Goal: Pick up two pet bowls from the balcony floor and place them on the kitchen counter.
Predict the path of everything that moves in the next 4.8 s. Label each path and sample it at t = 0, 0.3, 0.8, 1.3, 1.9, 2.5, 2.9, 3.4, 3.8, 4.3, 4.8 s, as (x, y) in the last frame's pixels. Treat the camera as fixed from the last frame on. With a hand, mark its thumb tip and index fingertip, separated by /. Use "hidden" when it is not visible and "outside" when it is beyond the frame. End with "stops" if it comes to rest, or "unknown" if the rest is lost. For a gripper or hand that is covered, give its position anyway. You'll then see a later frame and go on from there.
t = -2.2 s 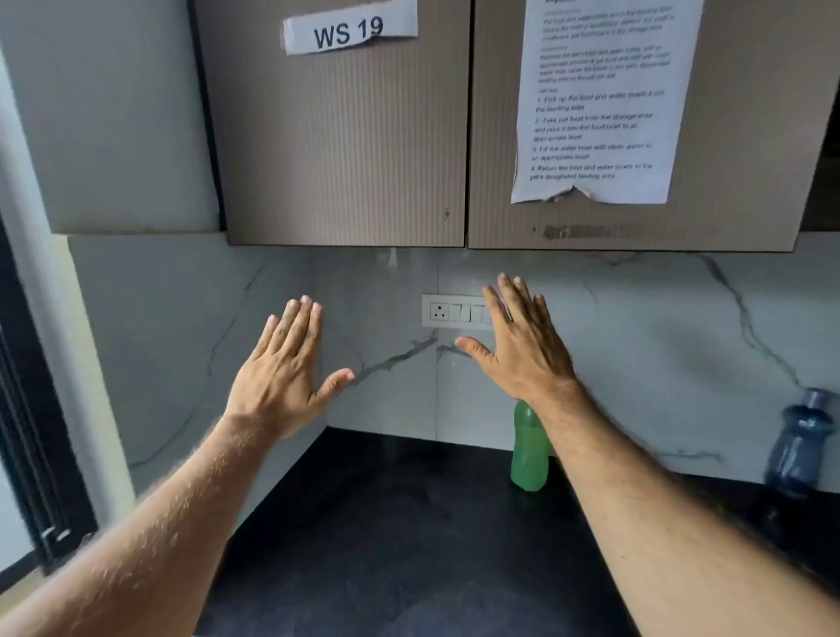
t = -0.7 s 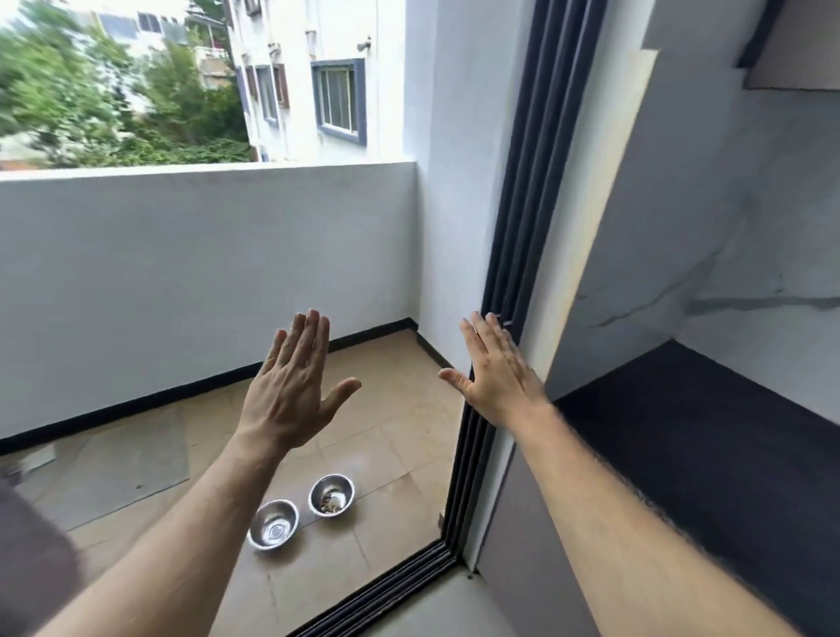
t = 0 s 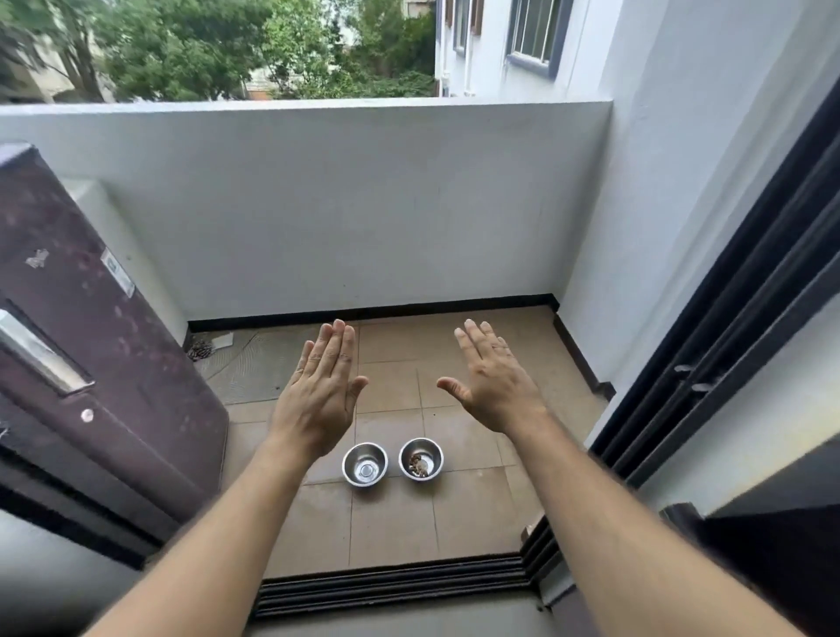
empty steel bowl: (365, 464) (365, 464) (365, 464) (365, 464) (365, 464) (365, 461) (362, 454) (350, 388) (333, 325) (351, 307) (431, 358)
steel bowl with kibble: (421, 460) (421, 460) (421, 460) (421, 460) (421, 460) (419, 458) (415, 451) (409, 386) (414, 325) (453, 311) (549, 403)
left hand: (363, 374)/(341, 327) (345, 364)/(327, 330) (338, 325)/(328, 304) (360, 375)/(365, 368) (372, 456)/(373, 457) (363, 474)/(355, 476) (357, 473)/(351, 467) (339, 406)/(337, 397) (316, 345)/(317, 333) (323, 322)/(327, 315) (387, 372)/(396, 364)
right hand: (439, 374)/(463, 322) (408, 372)/(429, 327) (403, 342)/(426, 309) (416, 399)/(419, 391) (423, 466)/(433, 467) (429, 474)/(430, 469) (426, 468)/(427, 460) (422, 404)/(422, 395) (427, 348)/(428, 336) (469, 342)/(472, 330) (572, 452)/(578, 429)

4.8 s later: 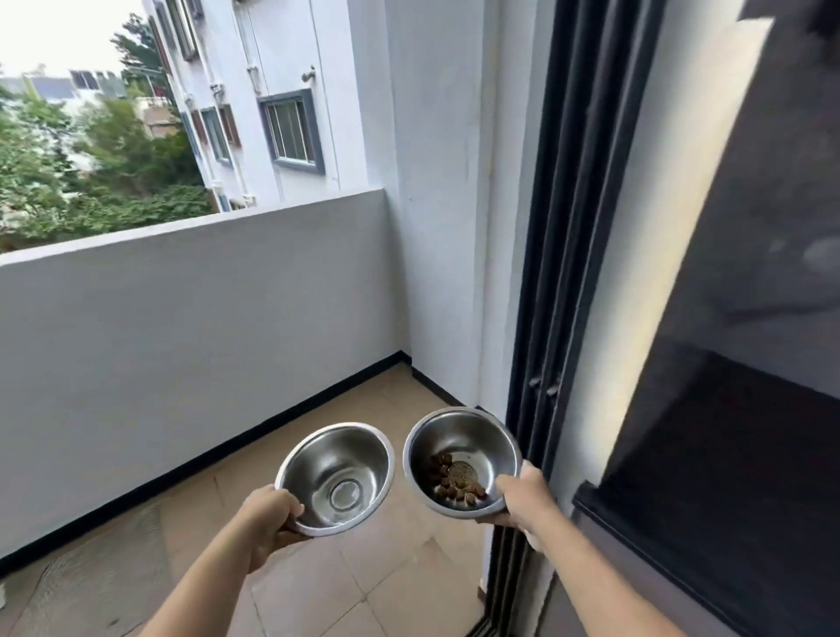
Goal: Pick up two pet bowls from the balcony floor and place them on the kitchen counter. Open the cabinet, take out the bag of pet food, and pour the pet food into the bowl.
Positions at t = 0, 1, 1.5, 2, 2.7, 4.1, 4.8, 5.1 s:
empty steel bowl: (335, 478) outside outside outside outside outside hidden hidden
steel bowl with kibble: (462, 462) outside outside outside outside outside stops
left hand: (293, 521)/(299, 507) (750, 570)/(766, 574) outside outside outside outside unknown
right hand: (499, 496)/(494, 472) outside outside outside outside outside outside outside

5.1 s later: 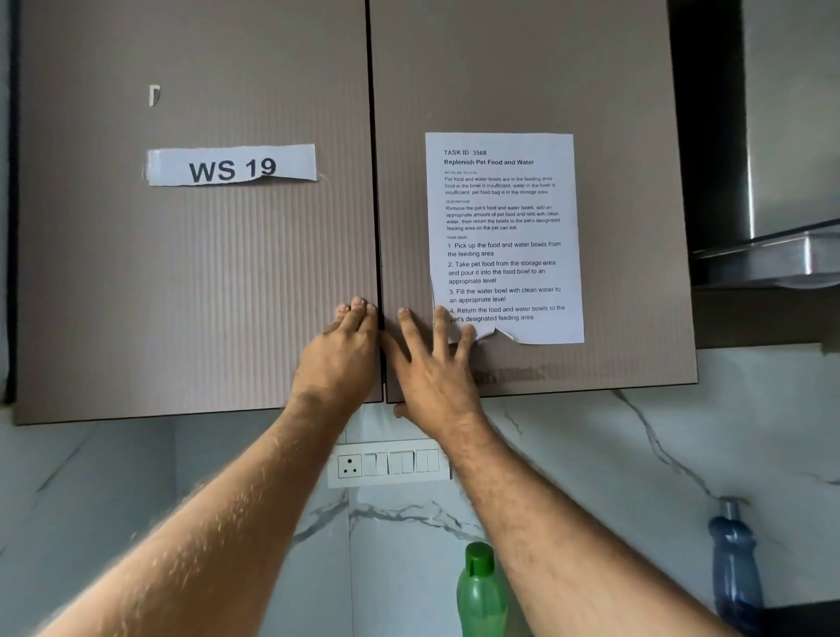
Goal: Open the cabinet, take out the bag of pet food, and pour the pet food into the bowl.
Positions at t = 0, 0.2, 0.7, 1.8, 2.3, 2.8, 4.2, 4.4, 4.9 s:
cabinet door with instruction sheet: (530, 197) (527, 195) (509, 179) (723, 37) outside outside (749, 233) stops
left hand: (365, 338)/(364, 301) (361, 336)/(366, 294) (364, 353)/(360, 294) (431, 391)/(424, 314) (512, 419)/(504, 324) (627, 423)/(609, 319) (496, 351)/(506, 299) (489, 335)/(498, 293) (477, 318)/(478, 283)
right hand: (401, 399)/(389, 328) (405, 387)/(384, 338) (403, 380)/(402, 386) (641, 455)/(630, 415) outside outside (638, 349)/(661, 311) (608, 332)/(624, 304) (549, 327)/(585, 294)

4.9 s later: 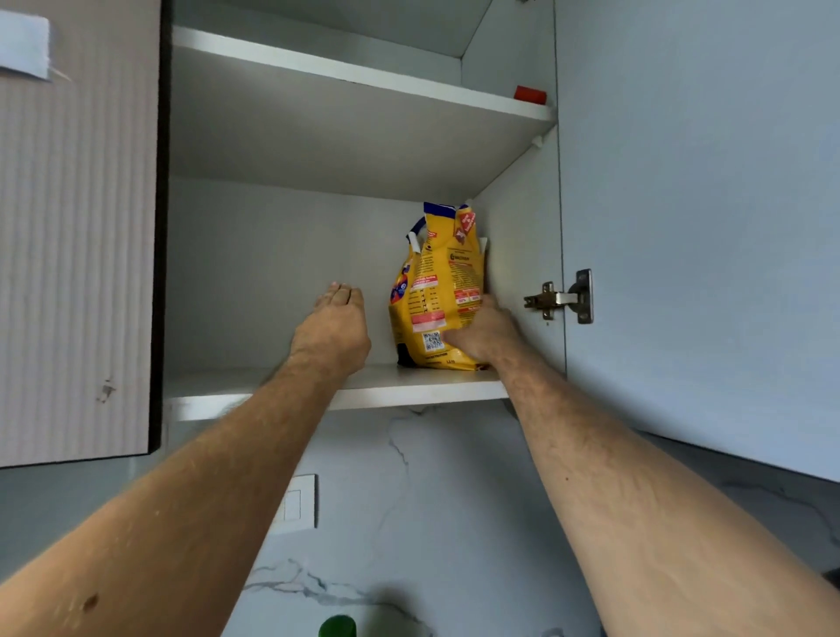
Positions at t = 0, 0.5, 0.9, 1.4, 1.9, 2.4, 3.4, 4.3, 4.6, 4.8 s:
yellow pet food bag: (438, 289) (443, 288) (445, 287) (459, 279) (483, 243) (433, 449) outside outside outside outside
left hand: (344, 323)/(350, 278) (351, 336)/(354, 288) (357, 340)/(357, 291) (395, 304)/(352, 284) (424, 249)/(426, 250) (361, 472)/(381, 402) outside outside outside outside
right hand: (436, 338)/(481, 301) (434, 350)/(482, 308) (415, 321)/(502, 268) (446, 328)/(474, 296) (472, 313)/(506, 270) outside/(467, 430) unknown

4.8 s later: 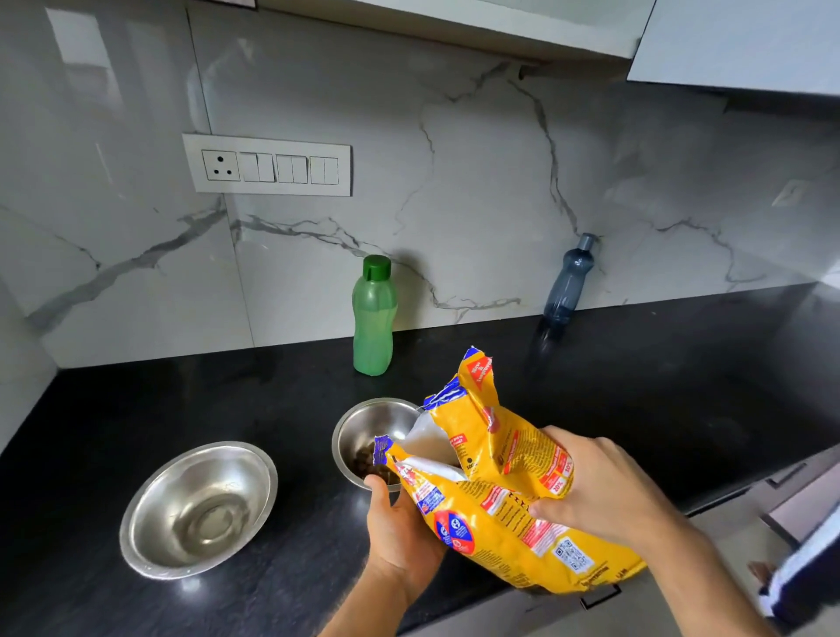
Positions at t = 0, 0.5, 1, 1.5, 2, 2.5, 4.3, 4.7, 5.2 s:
yellow pet food bag: (501, 489) (497, 467) (488, 468) (489, 468) (481, 465) (483, 455) (474, 455) (469, 447) (479, 451)
left hand: (375, 471)/(440, 466) (405, 463)/(457, 459) (412, 459)/(467, 455) (405, 468)/(460, 457) (398, 463)/(451, 451) (410, 458)/(452, 445) (402, 461)/(414, 449) (395, 457)/(433, 446) (408, 459)/(446, 449)
right hand: (521, 511)/(527, 462) (513, 485)/(522, 445) (504, 479)/(505, 442) (504, 473)/(504, 440) (495, 463)/(492, 432) (506, 454)/(496, 424) (492, 442)/(485, 421) (480, 435)/(474, 408) (489, 441)/(484, 416)

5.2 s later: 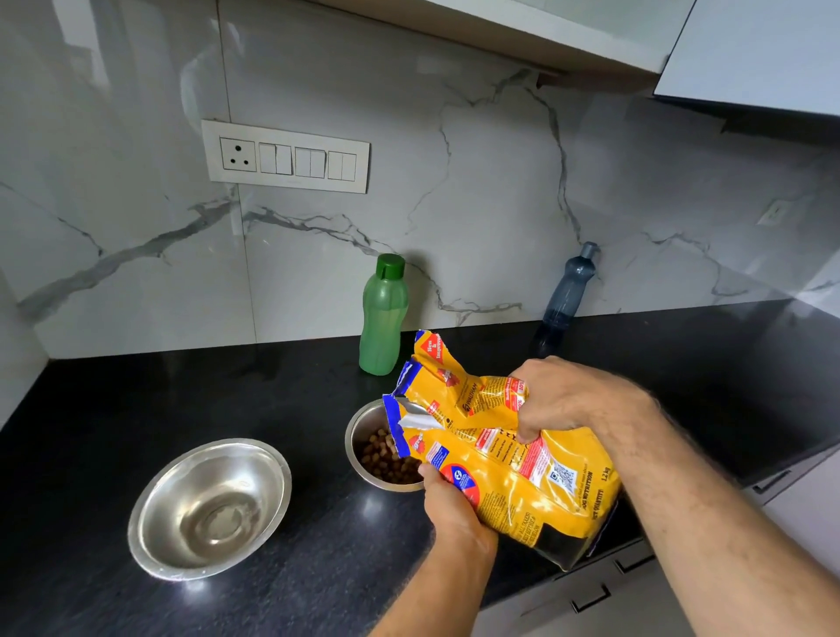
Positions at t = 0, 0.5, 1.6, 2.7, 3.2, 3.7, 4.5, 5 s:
left hand: (426, 459)/(464, 450) (427, 468)/(469, 452) (400, 461)/(452, 442) (412, 466)/(452, 446) unknown
right hand: (517, 442)/(510, 417) (522, 451)/(516, 427) (507, 437)/(500, 416) stops

